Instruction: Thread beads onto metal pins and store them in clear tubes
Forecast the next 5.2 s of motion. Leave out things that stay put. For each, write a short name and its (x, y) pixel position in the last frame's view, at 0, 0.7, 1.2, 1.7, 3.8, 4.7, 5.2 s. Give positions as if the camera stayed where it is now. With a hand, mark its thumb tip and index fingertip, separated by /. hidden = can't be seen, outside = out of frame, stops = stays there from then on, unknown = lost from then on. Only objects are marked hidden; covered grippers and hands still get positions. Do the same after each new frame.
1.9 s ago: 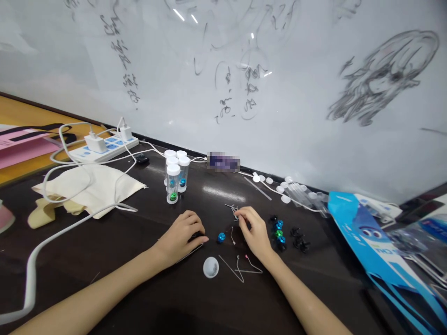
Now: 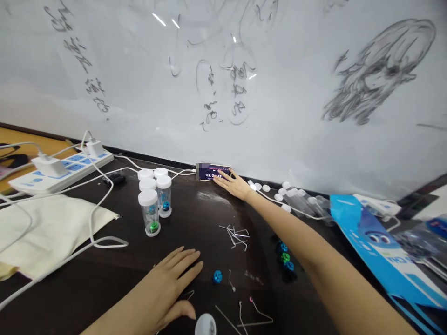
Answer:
left hand: (193, 314)/(209, 267) (196, 313)/(207, 267) (196, 309)/(209, 265) (195, 309)/(208, 266) outside outside outside
right hand: (226, 186)/(212, 181) (227, 188)/(214, 184) (225, 188)/(212, 183) (228, 188)/(215, 181) outside outside unknown

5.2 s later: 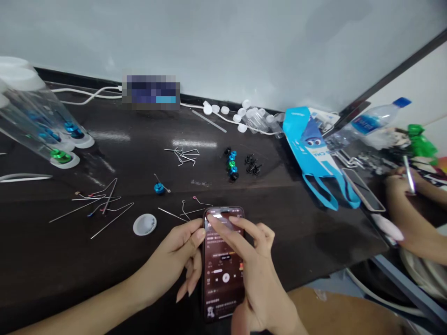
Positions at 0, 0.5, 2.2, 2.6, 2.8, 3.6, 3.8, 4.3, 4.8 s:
right hand: outside/(216, 221) outside/(275, 242) unknown

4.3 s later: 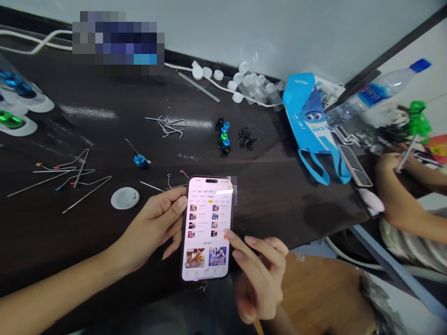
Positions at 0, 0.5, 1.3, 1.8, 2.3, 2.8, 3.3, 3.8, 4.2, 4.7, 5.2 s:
right hand: (258, 321)/(231, 258) (211, 313)/(214, 250) (233, 319)/(223, 258) (248, 325)/(230, 266) (247, 322)/(227, 262) (259, 334)/(231, 277) (259, 331)/(229, 274) (243, 325)/(220, 267) (234, 327)/(219, 267) (244, 334)/(223, 273) (238, 334)/(223, 275)

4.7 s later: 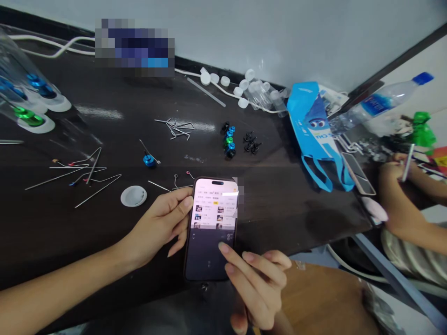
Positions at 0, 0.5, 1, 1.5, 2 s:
smartphone with dark frame: (212, 230) (213, 230) (212, 229) (213, 224) (282, 216)
left hand: (200, 198)/(210, 196) (200, 197)/(212, 196) (199, 198)/(211, 197) (196, 194)/(207, 193) (203, 207)/(215, 201)
right hand: (249, 332)/(227, 274) (243, 333)/(227, 276) (247, 319)/(236, 259) (195, 250)/(246, 215) (271, 233)/(317, 210)

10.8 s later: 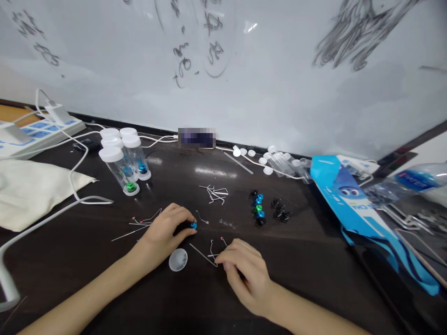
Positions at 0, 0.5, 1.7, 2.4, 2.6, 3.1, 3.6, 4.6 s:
bent metal pin with white tip: (209, 261) (209, 260) (201, 273) (206, 300) (204, 295) (203, 300) (203, 300) (209, 261)
long bent metal pin: hidden hidden (155, 223) (155, 220) (156, 220) (168, 215) (154, 201) (170, 214)
left hand: (194, 227)/(195, 227) (194, 237)/(196, 230) (160, 213)/(158, 216) (156, 211)/(154, 215) (154, 210)/(155, 219) (165, 205)/(165, 212) (160, 198)/(158, 199) (162, 208)/(166, 207)
right hand: (229, 264)/(217, 265) (228, 262)/(217, 266) (213, 276)/(204, 264) (219, 293)/(206, 297) (220, 292)/(205, 294) (218, 292)/(205, 297) (219, 293)/(207, 299) (222, 266)/(209, 264)

